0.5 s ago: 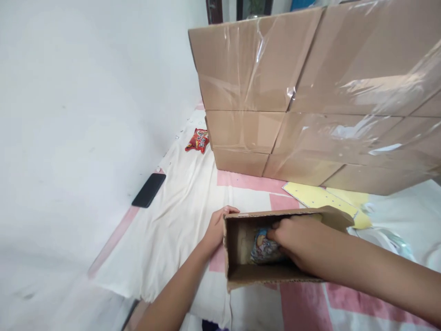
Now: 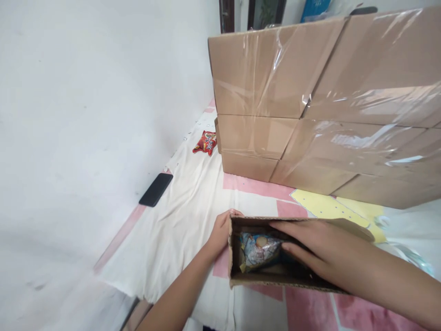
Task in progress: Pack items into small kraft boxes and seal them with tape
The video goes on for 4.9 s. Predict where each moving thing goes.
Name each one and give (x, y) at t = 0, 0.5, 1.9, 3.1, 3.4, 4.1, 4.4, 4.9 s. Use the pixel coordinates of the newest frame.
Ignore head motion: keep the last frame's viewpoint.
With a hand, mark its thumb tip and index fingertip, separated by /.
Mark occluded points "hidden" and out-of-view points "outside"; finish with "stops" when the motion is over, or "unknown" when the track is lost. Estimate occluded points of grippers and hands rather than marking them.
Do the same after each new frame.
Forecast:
small kraft box: (286, 255) (287, 255) (327, 250) (317, 244) (316, 245) (306, 243) stops
left hand: (235, 210)/(243, 220) (228, 230)/(239, 212) (278, 225)/(281, 220) (320, 267)/(337, 245) (320, 267)/(340, 245) (312, 264)/(341, 246) (313, 265)/(337, 246) (314, 264)/(336, 246)

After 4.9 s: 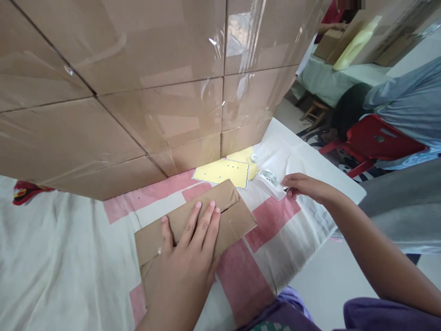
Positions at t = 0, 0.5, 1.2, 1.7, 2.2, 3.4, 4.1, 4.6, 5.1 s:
right hand: (277, 186)/(285, 189) (281, 183)/(285, 185) (287, 183)/(286, 185) (284, 188)/(290, 198) (283, 189)/(291, 198) (287, 180)/(294, 199) (287, 189)/(286, 199) (288, 189)/(288, 197) (288, 189)/(287, 196)

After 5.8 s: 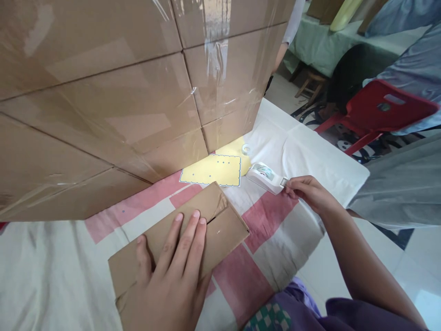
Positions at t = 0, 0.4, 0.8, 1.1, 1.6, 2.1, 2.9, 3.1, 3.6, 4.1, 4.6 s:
small kraft box: (178, 246) (179, 246) (179, 246) (179, 248) (180, 247) (175, 251) (184, 274) (185, 278) (182, 276) (186, 273) (186, 272)
piece of clear tape: hidden hidden hidden hidden hidden (275, 203) (190, 240) (174, 241) (170, 240) (170, 236) (173, 237)
left hand: (204, 258)/(204, 222) (206, 260)/(204, 222) (204, 259)/(205, 222) (205, 254)/(205, 219) (203, 254)/(203, 220) (206, 258)/(195, 222) (192, 282)/(190, 244) (194, 281)/(190, 242) (206, 285)/(189, 239) (217, 288)/(189, 239) (219, 288)/(191, 238)
right hand: (285, 185)/(285, 193) (284, 186)/(284, 193) (285, 186)/(284, 194) (285, 188)/(285, 195) (285, 189)/(285, 196) (280, 203)/(280, 211) (194, 252)/(202, 260) (176, 249)/(187, 258) (180, 241)/(179, 256) (178, 237)/(179, 252) (176, 245)/(181, 248)

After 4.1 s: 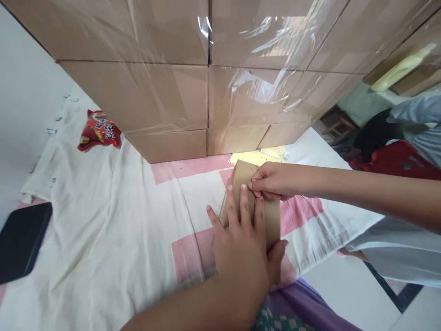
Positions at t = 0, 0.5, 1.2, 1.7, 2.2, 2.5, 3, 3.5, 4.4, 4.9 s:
small kraft box: (251, 219) (249, 219) (247, 221) (246, 220) (246, 221) (247, 220) (247, 218) (249, 219) (255, 221) (245, 210)
small blue-edged label sticker: hidden hidden hidden hidden hidden hidden hidden hidden outside (27, 198)
left hand: (275, 235)/(260, 195) (278, 234)/(260, 195) (280, 235)/(259, 195) (280, 235)/(259, 194) (278, 236)/(259, 194) (277, 236)/(259, 194) (277, 238)/(260, 194) (276, 238)/(260, 196) (290, 242)/(268, 196) (65, 188)/(52, 187)
right hand: (252, 191)/(262, 196) (250, 195)/(259, 196) (255, 196)/(258, 195) (258, 196)/(262, 197) (252, 195)/(258, 196) (252, 193)/(259, 196) (248, 190)/(263, 195) (253, 192)/(282, 199) (260, 182)/(257, 178) (256, 190)/(266, 186)

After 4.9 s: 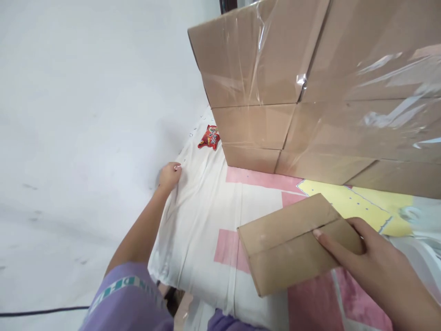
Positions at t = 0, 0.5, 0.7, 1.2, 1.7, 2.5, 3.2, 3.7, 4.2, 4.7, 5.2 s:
small kraft box: (296, 243) (286, 239) (276, 240) (285, 249) (314, 247) (282, 247) stops
piece of clear tape: (316, 231) (306, 226) (302, 231) hidden hidden hidden hidden hidden hidden hidden hidden
small blue-edged label sticker: (177, 167) (177, 165) (196, 160) (341, 253) (387, 291) (332, 260) (314, 256) (313, 253) (308, 259) (315, 258) (332, 248)
left hand: (188, 167)/(184, 165) (181, 165)/(178, 163) (192, 169)/(193, 163) (290, 238)/(315, 233) (337, 275)/(348, 274) (278, 280)/(292, 228) (277, 279)/(297, 230) (275, 274)/(300, 230) (272, 273)/(299, 230) (276, 277)/(298, 230) (276, 274)/(298, 230)
right hand: (318, 229)/(337, 234) (310, 227)/(332, 234) (313, 229)/(327, 238) (338, 250)/(342, 243) (370, 290)/(367, 297) (328, 263)/(324, 263) (317, 252)/(308, 256) (314, 252)/(313, 248) (318, 267)/(303, 254) (318, 268)/(304, 245) (326, 254)/(314, 246)

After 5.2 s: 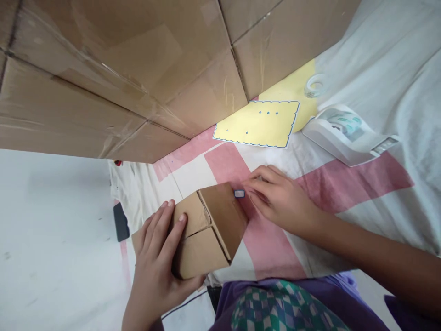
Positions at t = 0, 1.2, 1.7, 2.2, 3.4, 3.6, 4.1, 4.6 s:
small blue-edged label sticker: (239, 194) (226, 209) (228, 216) (221, 210) stops
right hand: (249, 195)/(239, 194) (235, 213)/(225, 211) (245, 228)/(219, 214) (239, 228)/(211, 205) (233, 247)/(221, 210) (231, 247)/(218, 212) (228, 244)/(217, 215) (229, 243)/(216, 219)

